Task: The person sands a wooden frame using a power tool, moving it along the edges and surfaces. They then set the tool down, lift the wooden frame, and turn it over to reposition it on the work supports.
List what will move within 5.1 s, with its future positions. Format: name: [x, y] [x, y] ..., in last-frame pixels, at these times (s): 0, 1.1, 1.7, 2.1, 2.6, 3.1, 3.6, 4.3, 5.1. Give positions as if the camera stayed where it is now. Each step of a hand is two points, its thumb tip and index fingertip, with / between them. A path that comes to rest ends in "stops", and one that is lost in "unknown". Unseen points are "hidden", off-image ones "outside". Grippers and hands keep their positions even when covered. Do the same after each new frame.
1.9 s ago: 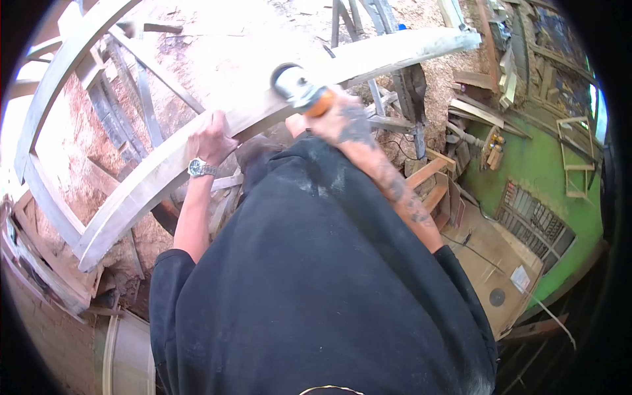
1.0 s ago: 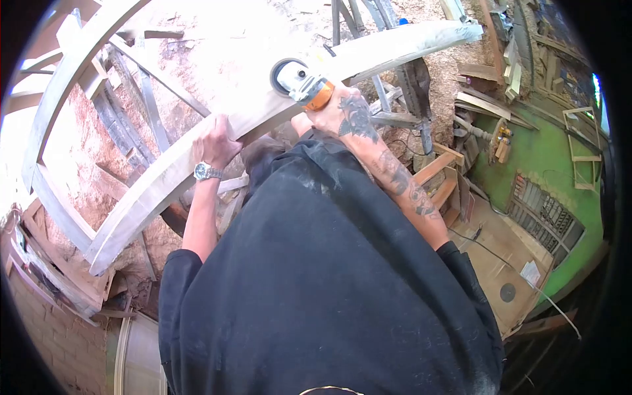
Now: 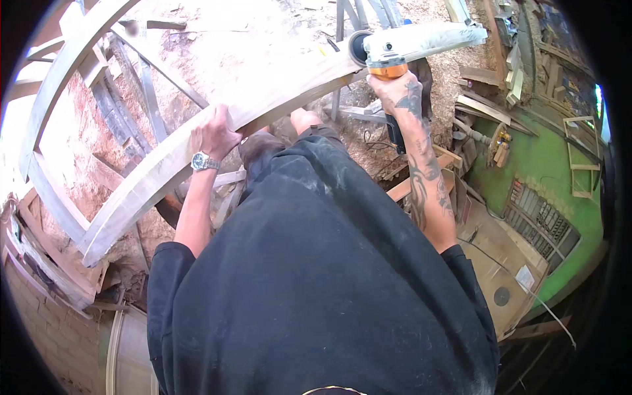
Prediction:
orange and black angle grinder: [389, 73] [318, 101] [291, 118] [400, 79] [355, 101] [370, 90] [418, 78] [477, 60] [488, 59]
left hand: [235, 126]/[226, 112] [215, 140]/[205, 123] [221, 134]/[207, 123] [219, 134]/[208, 123] [219, 134]/[210, 123] [220, 134]/[212, 124] [215, 136]/[210, 122] [408, 58]/[397, 40] [404, 55]/[394, 37]
right hand: [369, 76]/[384, 72] [303, 114]/[327, 94] [287, 129]/[308, 111] [384, 77]/[404, 79] [340, 108]/[364, 100] [359, 94]/[379, 89] [408, 80]/[422, 81] [472, 59]/[476, 58] [484, 54]/[484, 59]

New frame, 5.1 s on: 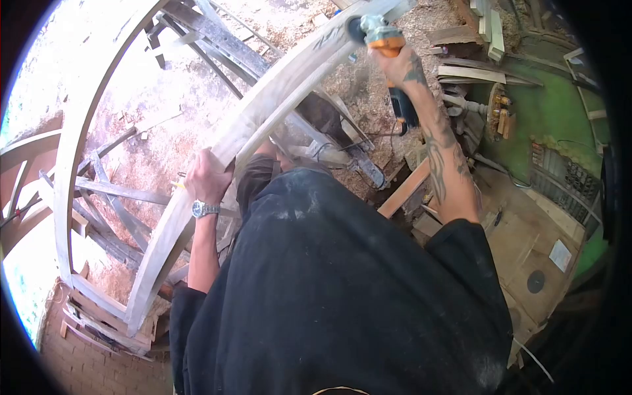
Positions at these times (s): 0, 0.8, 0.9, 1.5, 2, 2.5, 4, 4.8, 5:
orange and black angle grinder: [387, 51] [360, 58] [329, 85] [317, 85] [310, 90] [373, 41] [303, 101] [352, 58] [380, 38]
right hand: [370, 53]/[386, 52] [341, 66]/[362, 53] [313, 96]/[333, 74] [304, 99]/[322, 74] [299, 101]/[317, 76] [356, 48]/[373, 38] [292, 114]/[308, 89] [334, 65]/[357, 53] [361, 38]/[378, 38]

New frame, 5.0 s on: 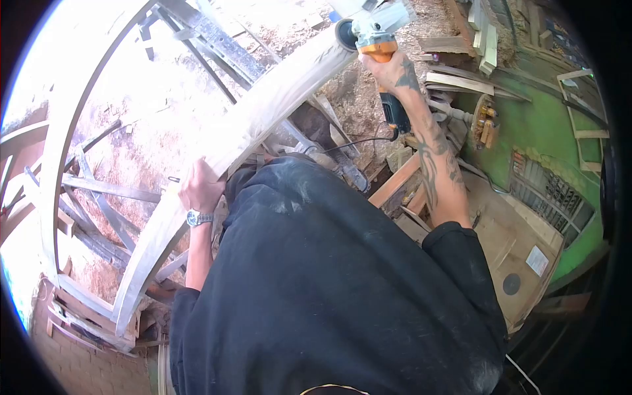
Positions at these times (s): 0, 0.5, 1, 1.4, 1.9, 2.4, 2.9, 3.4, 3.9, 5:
orange and black angle grinder: [380, 57] [401, 47] [410, 48] [408, 50] [395, 52] [398, 56] [404, 55] [408, 47] [409, 43] [399, 62]
right hand: [362, 57]/[378, 56] [385, 39]/[402, 42] [396, 40]/[407, 49] [394, 46]/[404, 51] [380, 49]/[394, 50] [382, 52]/[396, 56] [388, 51]/[402, 55] [393, 40]/[404, 41] [395, 39]/[407, 40] [382, 62]/[395, 57]

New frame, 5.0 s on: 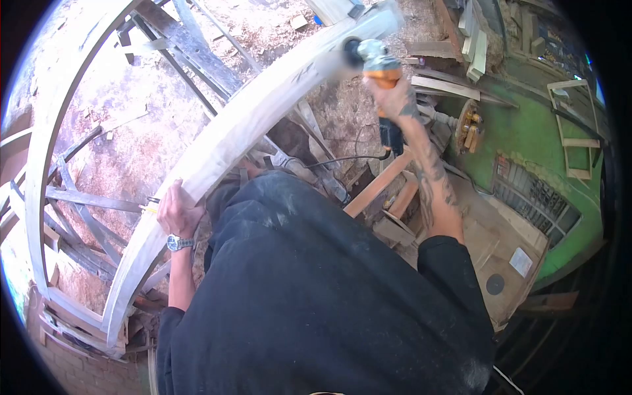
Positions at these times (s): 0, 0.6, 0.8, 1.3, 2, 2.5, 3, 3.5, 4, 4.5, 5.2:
orange and black angle grinder: [383, 80] [369, 77] [356, 88] [383, 62] [413, 49] [403, 50] [408, 39] [346, 92] [270, 147] [237, 176] [167, 264]
left hand: [198, 194]/[180, 180] [198, 193]/[180, 180] [197, 192]/[179, 180] [199, 191]/[178, 178] [191, 195]/[178, 178] [191, 195]/[179, 177] [193, 196]/[179, 180] [196, 197]/[180, 188] [197, 195]/[180, 192] [187, 224]/[162, 215] [134, 284]/[124, 279]
right hand: [365, 81]/[379, 74] [350, 81]/[367, 69] [337, 95]/[356, 73] [365, 64]/[381, 59] [399, 38]/[412, 45] [387, 45]/[395, 46] [394, 32]/[407, 41] [326, 101]/[341, 83] [258, 167]/[275, 135] [225, 198]/[240, 164] [169, 276]/[169, 256]

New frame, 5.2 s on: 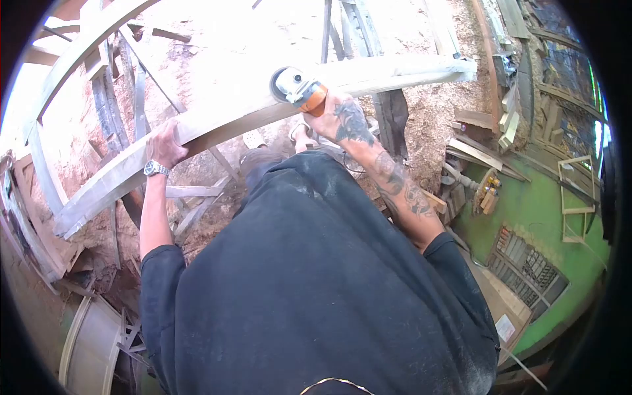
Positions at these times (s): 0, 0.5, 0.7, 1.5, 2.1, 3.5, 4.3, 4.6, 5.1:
orange and black angle grinder: [312, 99] [347, 96] [362, 97] [326, 100] [346, 99] [164, 154] [191, 136] [205, 133] [235, 126]
left hand: [181, 141]/[176, 124] [184, 140]/[177, 125] [183, 139]/[177, 125] [187, 138]/[179, 120] [184, 139]/[178, 127] [131, 173]/[119, 166] [128, 176]/[120, 161] [131, 173]/[121, 162] [133, 173]/[120, 161]
right hand: [302, 112]/[317, 95] [330, 102]/[355, 91] [342, 96]/[365, 92] [306, 103]/[335, 91] [326, 100]/[353, 96] [163, 167]/[178, 157] [182, 152]/[203, 140] [192, 146]/[212, 133] [220, 135]/[248, 120]

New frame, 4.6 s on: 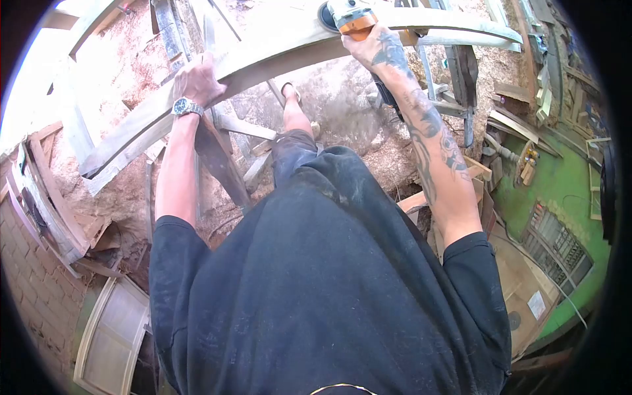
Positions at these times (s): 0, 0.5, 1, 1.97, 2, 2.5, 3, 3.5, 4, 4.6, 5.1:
orange and black angle grinder: [358, 28] [385, 31] [302, 47] [314, 41] [326, 41] [468, 41] [327, 39] [444, 41] [303, 50] [443, 33] [299, 36]
right hand: [344, 35]/[360, 32] [370, 35]/[393, 30] [307, 58]/[319, 57] [319, 53]/[337, 50] [325, 52]/[344, 50] [454, 32]/[468, 47] [328, 54]/[346, 45] [426, 39]/[445, 47] [296, 70]/[318, 57] [430, 31]/[454, 41] [302, 51]/[319, 36]

